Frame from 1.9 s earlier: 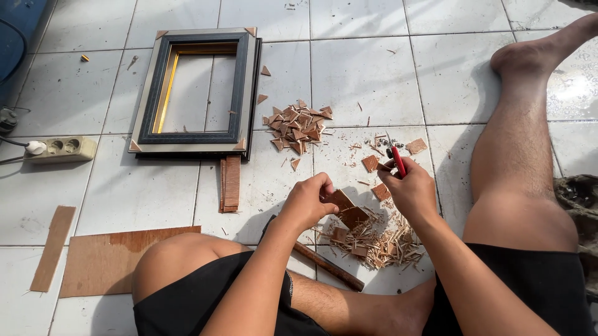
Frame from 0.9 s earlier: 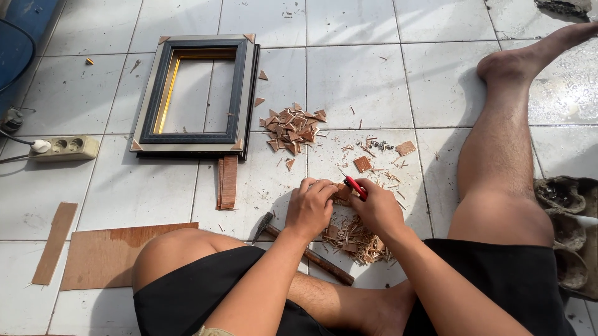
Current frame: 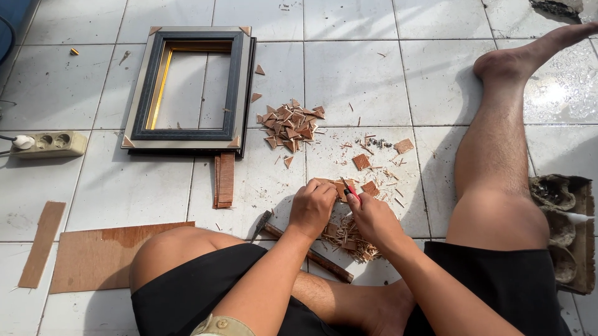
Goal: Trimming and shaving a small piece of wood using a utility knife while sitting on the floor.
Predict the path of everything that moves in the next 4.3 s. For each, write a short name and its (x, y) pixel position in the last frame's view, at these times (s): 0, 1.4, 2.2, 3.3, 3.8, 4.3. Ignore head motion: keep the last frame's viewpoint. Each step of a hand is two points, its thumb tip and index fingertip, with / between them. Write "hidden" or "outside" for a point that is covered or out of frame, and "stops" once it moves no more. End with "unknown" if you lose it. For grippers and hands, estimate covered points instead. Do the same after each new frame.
red utility knife: (351, 194) (356, 213) (357, 193) (355, 193) (353, 188) (341, 190)
left hand: (333, 193)/(333, 196) (331, 193)/(328, 199) (337, 188)/(337, 186) (324, 182)/(328, 193) (322, 186)/(318, 189) (327, 189)/(327, 188)
right hand: (349, 198)/(357, 214) (356, 215)/(364, 240) (357, 194)/(361, 224) (355, 196)/(349, 215) (355, 193)/(349, 211) (340, 194)/(346, 211)

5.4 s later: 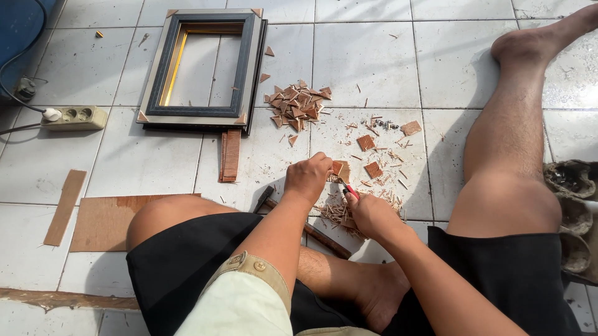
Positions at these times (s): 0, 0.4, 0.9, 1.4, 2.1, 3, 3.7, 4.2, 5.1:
red utility knife: (349, 190) (367, 163) (344, 162) (379, 149) (386, 146) (351, 161) (364, 162) (356, 158) (348, 191)
short rectangular plywood strip: (333, 171) (333, 171) (322, 172) (327, 179) (319, 145) (326, 161) stops
small wood piece: (335, 168) (333, 168) (334, 174) (360, 155) (368, 150) (334, 168) (326, 161) (334, 170) (327, 178)
left hand: (328, 168)/(326, 171) (325, 156)/(328, 150) (309, 184)/(311, 161) (313, 180)/(315, 177) (307, 158)/(310, 154) (332, 169)/(331, 177) (323, 159)/(321, 163) (332, 166)/(329, 172) (320, 175)/(326, 182)
right hand: (351, 194)/(360, 215) (354, 169)/(360, 184) (336, 182)/(345, 171) (356, 160)/(364, 163) (363, 153)/(371, 157) (338, 171)/(343, 173) (350, 178)/(356, 186) (341, 170)/(346, 175) (343, 191)/(352, 215)

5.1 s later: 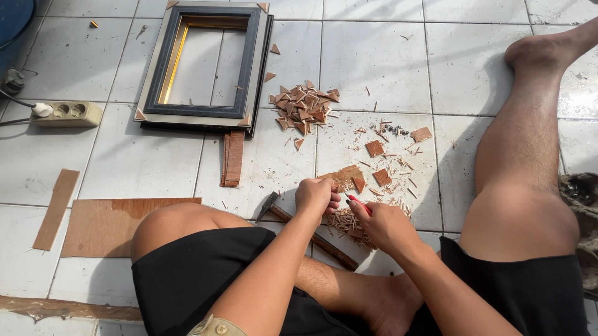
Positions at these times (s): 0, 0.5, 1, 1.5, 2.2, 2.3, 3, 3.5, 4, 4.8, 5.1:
red utility knife: (359, 203) (359, 205) (355, 205) (358, 200) (365, 178) (366, 177) (359, 202) (355, 194) (355, 197) (353, 189) (362, 193)
small wood piece: (335, 187) (336, 189) (338, 190) (340, 188) (343, 186) (344, 186) (336, 187) (337, 183) (336, 185) (341, 182) (312, 141)
left hand: (329, 184)/(335, 191) (329, 187)/(335, 193) (329, 187)/(336, 192) (329, 185)/(337, 191) (343, 184)/(347, 192) (343, 183)/(346, 197) (331, 185)/(335, 191) (331, 185)/(335, 190) (331, 185)/(335, 190) (335, 178)/(335, 187) (309, 146)/(318, 144)
right hand: (354, 203)/(363, 229) (355, 205)/(362, 230) (354, 204)/(363, 228) (354, 200)/(367, 225) (349, 187)/(355, 196) (351, 188)/(357, 196) (355, 200)/(364, 218) (353, 195)/(366, 212) (352, 196)/(363, 215) (354, 191)/(360, 220) (362, 194)/(367, 224)

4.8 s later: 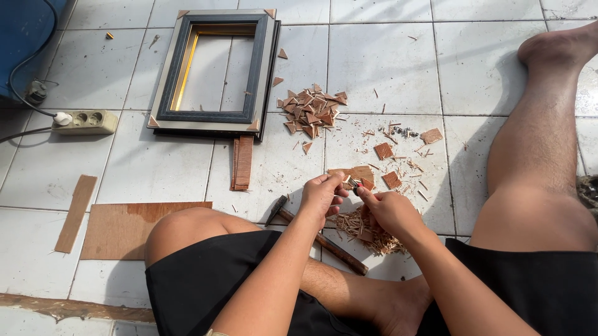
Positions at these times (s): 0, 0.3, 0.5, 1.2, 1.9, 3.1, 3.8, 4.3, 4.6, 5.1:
red utility knife: (360, 189) (369, 193) (383, 182) (376, 177) (387, 173) (365, 202) (363, 202) (360, 199) (358, 196) (359, 194)
small wood piece: (347, 182) (318, 141) hidden hidden hidden hidden hidden hidden hidden hidden
small triangular wood piece: (368, 184) (372, 185) (374, 186) (361, 189) (357, 179) (346, 188) (345, 188) stops
left hand: (341, 178)/(341, 187) (315, 146)/(324, 144) (322, 166)/(325, 167) (348, 192)/(351, 195) (347, 176)/(348, 175) (336, 184)/(339, 189) stops
right hand: (361, 190)/(367, 220) (368, 193)/(373, 224) (365, 190)/(384, 190) (366, 189)/(367, 192) (363, 184)/(370, 181) (360, 201)/(370, 223) (359, 202)/(368, 227) (355, 199)/(366, 222) stops

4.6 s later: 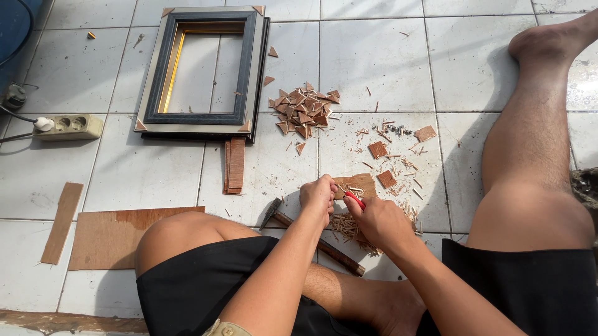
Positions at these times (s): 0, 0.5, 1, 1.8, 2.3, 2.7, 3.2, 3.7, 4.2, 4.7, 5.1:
red utility knife: (354, 198) (355, 195) (375, 182) (363, 202) (362, 203) (360, 203) (362, 205) (398, 173) (401, 168) (413, 162) (365, 169)
short rectangular plywood strip: (353, 187) (353, 187) (353, 187) (353, 187) (353, 187) (353, 187) (353, 187) (353, 187) (360, 188) (340, 168) (346, 177)
small triangular wood piece: (337, 188) (339, 186) (346, 185) (339, 184) (338, 185) (338, 186) (338, 187) (319, 131) hidden hidden hidden
small square reddish wood piece: (387, 179) (387, 179) (387, 179) (387, 179) (387, 179) (387, 179) (387, 179) (390, 179) (393, 178) (401, 164) (348, 178)
left hand: (330, 181)/(335, 190) (330, 182)/(336, 189) (345, 185)/(338, 194) (332, 184)/(334, 192) (332, 186)/(335, 192) (333, 185)/(334, 192) (332, 185)/(334, 193) (313, 138)/(321, 140) (345, 198)/(340, 181) (327, 181)/(327, 167) (337, 195)/(340, 182)
right hand: (350, 198)/(363, 223) (350, 194)/(363, 221) (364, 188)/(365, 205) (356, 200)/(368, 228) (356, 203)/(368, 229) (354, 203)/(366, 228) (358, 206)/(370, 232) (389, 171)/(393, 195) (390, 187)/(397, 181) (392, 173)/(395, 168) (356, 184)/(357, 179)

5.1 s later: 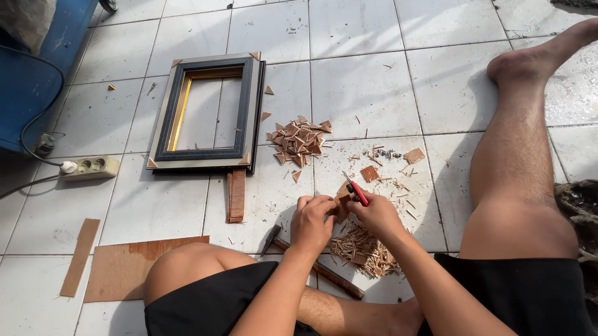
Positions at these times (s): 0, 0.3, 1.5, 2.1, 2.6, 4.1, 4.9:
red utility knife: (358, 192) (367, 189) (346, 206) (351, 227) (355, 238) (364, 190) (376, 193)
small square reddish wood piece: (342, 202) (337, 203) (337, 207) (340, 208) (340, 211) (330, 209) (333, 207)
left hand: (332, 219)/(334, 206) (328, 210)/(336, 197) (333, 207)/(333, 210) (332, 209)/(329, 212) (325, 210)/(330, 213) (323, 207)/(323, 205) (327, 206)/(326, 204)
right hand: (349, 207)/(351, 202) (356, 196)/(360, 197) (346, 216)/(355, 225) (353, 238)/(363, 247) (359, 249)/(368, 259) (351, 210)/(363, 203) (364, 205)/(371, 202)

